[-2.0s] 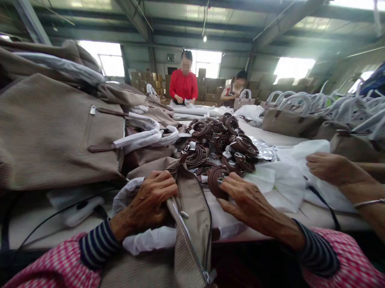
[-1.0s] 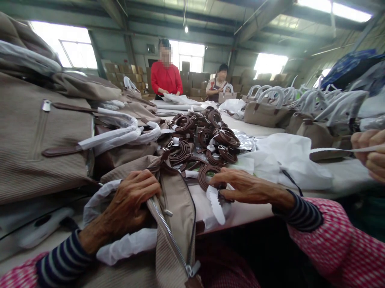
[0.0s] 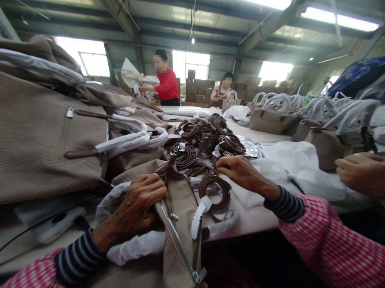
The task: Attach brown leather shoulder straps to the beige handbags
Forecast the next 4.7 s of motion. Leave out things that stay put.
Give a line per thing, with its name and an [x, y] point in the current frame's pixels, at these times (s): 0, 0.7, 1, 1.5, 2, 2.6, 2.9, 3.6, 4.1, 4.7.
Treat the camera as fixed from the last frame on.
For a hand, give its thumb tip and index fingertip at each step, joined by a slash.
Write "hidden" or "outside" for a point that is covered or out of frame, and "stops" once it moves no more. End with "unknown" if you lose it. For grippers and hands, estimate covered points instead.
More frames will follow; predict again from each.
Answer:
right hand: [218, 170]/[216, 173] [213, 166]/[214, 168] [215, 166]/[213, 169] [221, 167]/[220, 169] [236, 174]/[235, 178] [245, 182]/[244, 187] [228, 180]/[226, 180] [255, 207]/[256, 211] [244, 210]/[253, 218] [230, 200]/[218, 211]

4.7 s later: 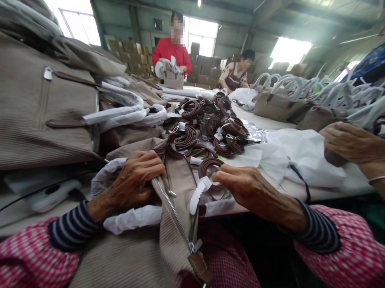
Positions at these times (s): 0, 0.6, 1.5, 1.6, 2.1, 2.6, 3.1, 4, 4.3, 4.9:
coiled brown leather strap: [213, 174] [214, 180] [220, 165] [221, 169] [221, 169] [221, 168] [214, 166] [214, 166] [211, 161] [214, 172]
right hand: [230, 181]/[217, 190] [205, 174]/[206, 176] [229, 164]/[216, 151] [235, 163]/[216, 148] [228, 162]/[231, 170] [214, 162]/[213, 165] [213, 166]/[207, 164] [210, 172]/[201, 164] [202, 164]/[202, 168] [182, 176]/[181, 179]

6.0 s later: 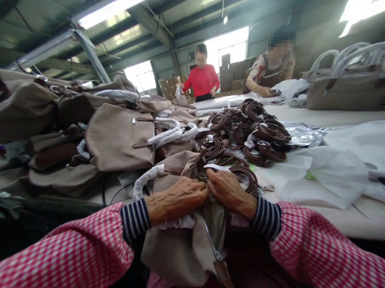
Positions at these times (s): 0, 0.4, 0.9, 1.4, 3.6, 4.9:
beige zippered handbag: [188, 222] [186, 218] [184, 217] [187, 209] [187, 182] [187, 181]
coiled brown leather strap: [242, 181] [244, 181] [243, 182] [245, 181] [234, 174] [219, 167]
left hand: [202, 198]/[204, 200] [200, 197]/[198, 195] [200, 194]/[198, 197] [200, 164]/[200, 170] [198, 170]/[200, 173] [201, 165]/[205, 165]
right hand: [211, 182]/[210, 181] [211, 178]/[211, 177] [212, 177]/[212, 178] [214, 174]/[213, 175] [210, 178]/[203, 178] [199, 157]/[204, 164]

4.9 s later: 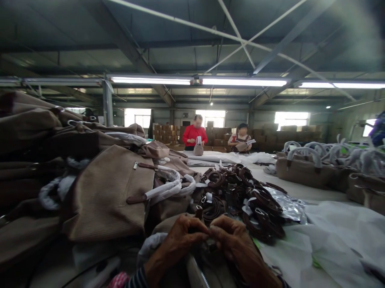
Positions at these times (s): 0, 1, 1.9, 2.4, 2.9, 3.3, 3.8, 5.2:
beige zippered handbag: [189, 264] [197, 261] [196, 256] [197, 257] [197, 258] [197, 258] [200, 266] outside
coiled brown leather strap: [232, 244] [250, 252] [250, 250] [248, 246] [245, 246] [245, 246] [247, 247] [249, 262]
right hand: [210, 227]/[211, 236] [210, 231]/[211, 237] [206, 234]/[208, 240] [207, 229]/[210, 234] [210, 236]/[209, 236] [209, 236]/[209, 239] [208, 234]/[209, 237] [258, 245]/[254, 243]

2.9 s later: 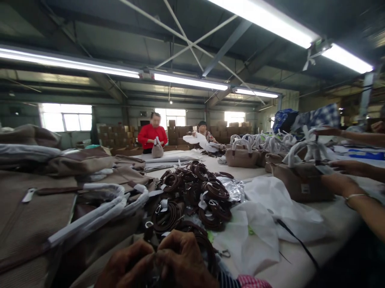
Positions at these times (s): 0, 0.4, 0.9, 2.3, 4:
coiled brown leather strap: [199, 248] [198, 249] [199, 250] [201, 266] [167, 212]
right hand: [159, 257]/[160, 257] [158, 258]/[159, 261] [156, 257]/[159, 258] [207, 243]/[205, 243] [171, 200]/[170, 201]

